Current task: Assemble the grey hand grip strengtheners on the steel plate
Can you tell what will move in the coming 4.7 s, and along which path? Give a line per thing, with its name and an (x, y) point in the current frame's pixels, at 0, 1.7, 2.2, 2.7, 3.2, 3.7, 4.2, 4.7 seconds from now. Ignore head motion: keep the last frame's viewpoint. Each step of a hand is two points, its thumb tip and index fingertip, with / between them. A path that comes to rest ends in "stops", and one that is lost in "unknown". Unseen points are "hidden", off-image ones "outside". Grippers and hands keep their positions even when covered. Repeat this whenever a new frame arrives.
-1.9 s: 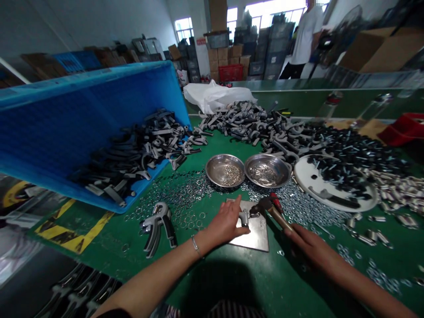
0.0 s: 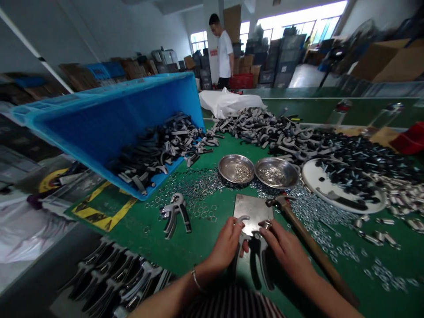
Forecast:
claw hammer with wooden handle: (309, 243) (309, 243) (309, 243) (308, 236) (306, 229) (304, 222) (310, 262) (310, 262)
red-handled screwdriver: (284, 198) (284, 198) (284, 198) hidden hidden hidden (290, 205) (296, 196)
grey and black grip handle with spring: (262, 254) (255, 216) (255, 216) (257, 219) (258, 220) (258, 219) (246, 223) (245, 226)
grey and black hooked grip handle: (240, 243) (248, 225) (248, 225) (247, 225) (247, 227) (252, 205) (262, 225) (260, 226)
left hand: (241, 220)/(243, 228) (270, 177)/(269, 178) (271, 172)/(274, 174) (253, 208)/(251, 210) (254, 208)/(251, 210) (256, 226)/(256, 211) (246, 209)/(244, 198) (250, 220)/(247, 206)
right hand: (261, 229)/(263, 235) (276, 178)/(277, 178) (279, 173)/(276, 170) (266, 201)/(267, 205) (262, 204)/(262, 206) (297, 218)/(299, 219) (296, 210)/(301, 214) (288, 196)/(290, 198)

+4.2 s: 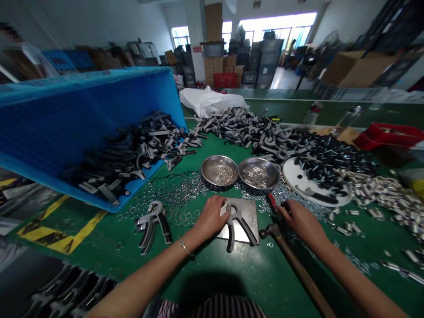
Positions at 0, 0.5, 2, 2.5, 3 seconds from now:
red-handled screwdriver: (273, 204) (278, 197) hidden hidden (258, 202)
left hand: (230, 213)/(228, 201) (234, 224)/(231, 209) (223, 178)/(222, 179) (222, 170)/(222, 170) (236, 216)/(231, 216)
right hand: (278, 209)/(283, 213) (269, 197)/(272, 199) (246, 182)/(247, 184) (226, 172)/(227, 172) (246, 206)/(248, 207)

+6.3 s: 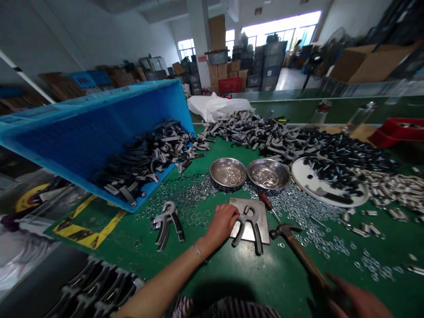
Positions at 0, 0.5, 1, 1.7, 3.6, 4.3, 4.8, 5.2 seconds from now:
claw hammer with wooden handle: (300, 256) (282, 236) (275, 230) (291, 227) (284, 246) (276, 229) stops
grey and black grip handle with spring: (241, 228) (238, 227) (241, 228) (241, 228) hidden hidden (161, 228) (161, 228)
grey and black hooked grip handle: (256, 231) (253, 231) (257, 233) (256, 232) (176, 223) stops
silver coil spring: hidden hidden hidden hidden hidden (350, 218) (304, 214) (261, 229)
left hand: (239, 215)/(239, 216) (231, 210)/(232, 212) (242, 203)/(242, 207) (248, 203)/(246, 205) (185, 201)/(187, 196) (206, 191)/(207, 189) (260, 215)/(258, 214) (261, 228)/(259, 226)

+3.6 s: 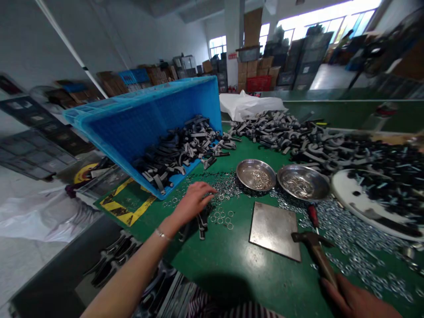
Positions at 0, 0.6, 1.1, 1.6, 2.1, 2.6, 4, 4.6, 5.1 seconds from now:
claw hammer with wooden handle: (326, 272) (316, 250) stops
grey and black grip handle: hidden hidden hidden hidden hidden (211, 160) (238, 192) (286, 277) (230, 240)
silver coil spring: hidden (418, 257) (356, 240) (297, 246) (297, 258) (308, 239) (307, 250) (297, 259) (229, 224)
left hand: (212, 199)/(214, 195) (232, 193)/(233, 191) (298, 230)/(293, 227) (299, 245)/(294, 241) (295, 260)/(295, 259) (219, 168)/(214, 164) (238, 188)/(238, 182) (291, 289)/(293, 262) (235, 228)/(237, 234)
right hand: (320, 280)/(324, 286) (422, 251)/outside (359, 241)/(347, 235) (301, 238)/(301, 245) (295, 252)/(295, 258) (305, 242)/(298, 236) (304, 247)/(304, 248) (293, 261)/(290, 258) (233, 217)/(233, 220)

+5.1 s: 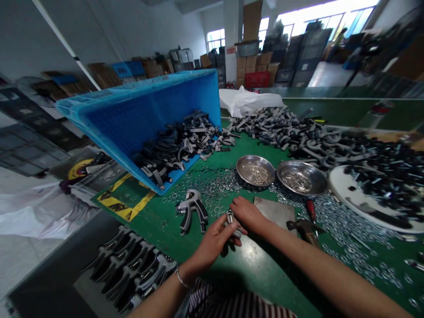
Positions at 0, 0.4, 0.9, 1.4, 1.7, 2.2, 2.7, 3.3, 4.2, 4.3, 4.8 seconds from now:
grey and black grip handle: (232, 233) (253, 219) (275, 229) (279, 227) (272, 219) (281, 227) (278, 233) (274, 235) (263, 236) (264, 238) (267, 247)
silver coil spring: (230, 217) (243, 204) (267, 213) (274, 211) (264, 201) (275, 207) (269, 210) (269, 214) (259, 217) (262, 219) (263, 230)
adjustment screw with black knob: hidden hidden hidden hidden hidden (374, 191) (297, 230) (292, 239) (276, 241) (276, 242) (277, 248)
left hand: (237, 222)/(238, 227) (251, 206)/(256, 210) (275, 217)/(276, 219) (285, 218)/(281, 216) (276, 205)/(274, 212) (287, 209)/(286, 218) (279, 213)/(282, 221) (280, 221)/(278, 226) (268, 224)/(269, 226) (269, 226)/(268, 229) (272, 234)/(271, 236)
right hand: (233, 211)/(234, 215) (269, 215)/(261, 214) (281, 233)/(280, 229) (286, 237)/(279, 223) (342, 201)/(336, 198) (371, 197)/(372, 197) (300, 233)/(296, 225) (297, 250)/(292, 239) (273, 248)/(277, 245) (274, 246)/(276, 251) (279, 243)/(282, 277)

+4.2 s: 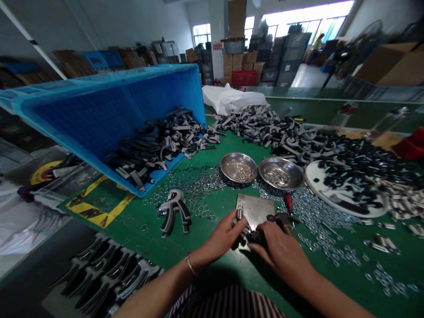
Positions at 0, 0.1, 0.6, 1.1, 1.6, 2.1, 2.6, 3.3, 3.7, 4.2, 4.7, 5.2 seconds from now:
grey and black grip handle: (242, 232) (243, 234) (246, 243) (246, 242) (247, 236) (250, 237) (249, 239) (250, 237) (248, 234) (247, 235) (254, 236) (254, 232)
silver coil spring: (239, 214) (242, 215) (243, 227) (242, 226) (242, 219) (247, 222) (248, 218) (248, 222) (243, 220) (243, 218) (252, 222) (248, 219)
left hand: (247, 220)/(248, 222) (248, 222)/(248, 224) (250, 230)/(250, 232) (250, 230)/(249, 233) (251, 225)/(249, 230) (256, 226)/(253, 229) (255, 225)/(253, 228) (254, 225)/(253, 227) (251, 223)/(250, 227) (251, 224)/(251, 229) (259, 223)/(259, 225) (254, 222)/(257, 225)
right hand: (251, 243)/(256, 240) (252, 241)/(255, 246) (256, 237)/(260, 270) (256, 237)/(250, 267) (257, 240)/(257, 249) (258, 237)/(255, 252) (257, 247)/(260, 243) (261, 228)/(259, 260) (259, 232)/(257, 253) (257, 241)/(259, 250) (263, 229)/(259, 245) (265, 232)/(264, 245)

